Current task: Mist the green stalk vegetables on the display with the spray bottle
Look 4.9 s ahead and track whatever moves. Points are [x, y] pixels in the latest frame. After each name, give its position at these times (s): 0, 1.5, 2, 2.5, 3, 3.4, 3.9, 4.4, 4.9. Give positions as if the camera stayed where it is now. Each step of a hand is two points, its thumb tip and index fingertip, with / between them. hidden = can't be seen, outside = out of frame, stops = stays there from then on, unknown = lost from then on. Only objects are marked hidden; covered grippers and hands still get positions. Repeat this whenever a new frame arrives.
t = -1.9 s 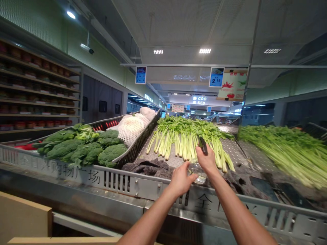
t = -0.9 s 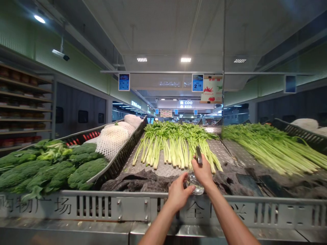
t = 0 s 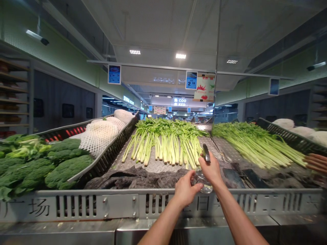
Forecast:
clear spray bottle with black nozzle: [204, 173] [197, 172] [191, 171] stops
left hand: [202, 186]/[196, 172] [195, 181]/[190, 167] [188, 182]/[184, 165] stops
right hand: [202, 157]/[201, 154] [195, 155]/[194, 154] [188, 155]/[188, 153] [187, 156]/[187, 154] [187, 155]/[187, 155] [186, 156]/[187, 154] stops

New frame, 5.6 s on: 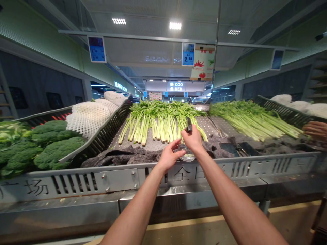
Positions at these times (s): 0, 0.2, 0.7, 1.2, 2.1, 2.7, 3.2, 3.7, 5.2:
clear spray bottle with black nozzle: [188, 144] [188, 144] [196, 143] [197, 143] [198, 144] [197, 144] [197, 144] [189, 145] [167, 146]
left hand: [186, 152]/[182, 139] [186, 152]/[183, 139] [193, 154]/[190, 140] [195, 154]/[191, 140] [195, 154]/[191, 140] [194, 154]/[190, 140] [194, 154]/[190, 140] [188, 156]/[183, 141] unknown
right hand: [183, 130]/[185, 129] [184, 131]/[186, 128] [192, 131]/[193, 128] [193, 131]/[195, 128] [194, 131]/[196, 127] [194, 131]/[195, 128] [194, 131]/[195, 128] [186, 131]/[187, 129] [163, 133]/[164, 131]

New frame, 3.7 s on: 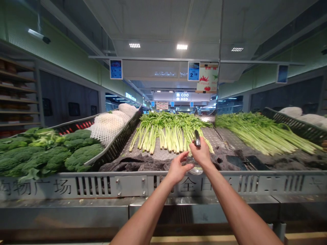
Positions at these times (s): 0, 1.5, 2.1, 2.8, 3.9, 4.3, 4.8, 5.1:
clear spray bottle with black nozzle: [196, 157] [175, 157] [167, 156] [156, 157] [157, 156] [168, 156] [175, 157] [175, 157]
right hand: [193, 143]/[193, 141] [172, 144]/[172, 142] [163, 144]/[164, 141] [152, 145]/[153, 142] [154, 144]/[155, 140] [165, 142]/[166, 141] [172, 143]/[173, 141] [171, 144]/[172, 141]

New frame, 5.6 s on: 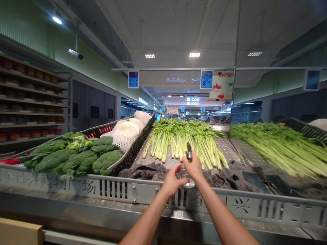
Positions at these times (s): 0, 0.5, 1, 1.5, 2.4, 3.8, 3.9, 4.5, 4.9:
clear spray bottle with black nozzle: [189, 169] [184, 168] [173, 168] [173, 159] [190, 163] [216, 172] [218, 172] [231, 176] [231, 175]
left hand: [187, 181]/[183, 164] [182, 181]/[178, 164] [173, 180]/[169, 163] [174, 171]/[169, 155] [190, 174]/[184, 158] [217, 185]/[209, 165] [219, 185]/[210, 165] [232, 191]/[224, 169] [230, 189]/[222, 168]
right hand: [185, 157]/[186, 152] [180, 156]/[180, 152] [171, 156]/[171, 153] [171, 148]/[171, 145] [186, 150]/[187, 148] [212, 158]/[212, 155] [214, 158]/[214, 155] [228, 162]/[228, 158] [226, 161]/[227, 157]

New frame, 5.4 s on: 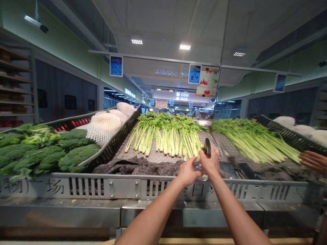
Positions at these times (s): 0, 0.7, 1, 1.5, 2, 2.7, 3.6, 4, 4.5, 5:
clear spray bottle with black nozzle: [204, 163] [196, 161] [192, 159] [185, 159] [180, 159] [170, 157] [159, 158] [154, 157] [145, 158] [142, 157]
left hand: [202, 175]/[198, 157] [195, 172]/[190, 155] [191, 171]/[186, 154] [185, 170]/[180, 153] [178, 169]/[174, 153] [168, 169]/[165, 152] [157, 169]/[154, 153] [153, 169]/[150, 153] [144, 170]/[141, 154] [141, 169]/[138, 152]
right hand: [202, 150]/[202, 148] [194, 148]/[194, 146] [190, 147]/[191, 143] [183, 146]/[184, 143] [178, 146]/[178, 143] [168, 145]/[168, 142] [157, 145]/[158, 142] [151, 145]/[152, 142] [142, 145]/[144, 142] [140, 144]/[141, 140]

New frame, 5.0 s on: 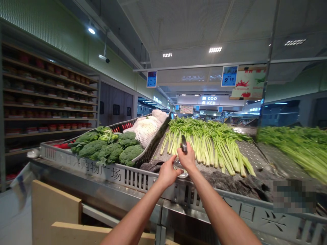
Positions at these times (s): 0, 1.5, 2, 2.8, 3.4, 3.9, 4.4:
clear spray bottle with black nozzle: [182, 161] [192, 169] [191, 170] [190, 169] [206, 172] [215, 175] [230, 180]
left hand: [182, 172]/[177, 155] [198, 164]/[198, 158] [195, 164]/[196, 155] [197, 163]/[196, 154] [211, 167]/[210, 156] [221, 169]/[219, 159] [236, 173]/[235, 164]
right hand: [180, 148]/[180, 144] [205, 158]/[205, 151] [210, 170]/[209, 165] [215, 168]/[213, 165] [230, 167]/[229, 162] [238, 167]/[236, 162] [250, 170]/[250, 164]

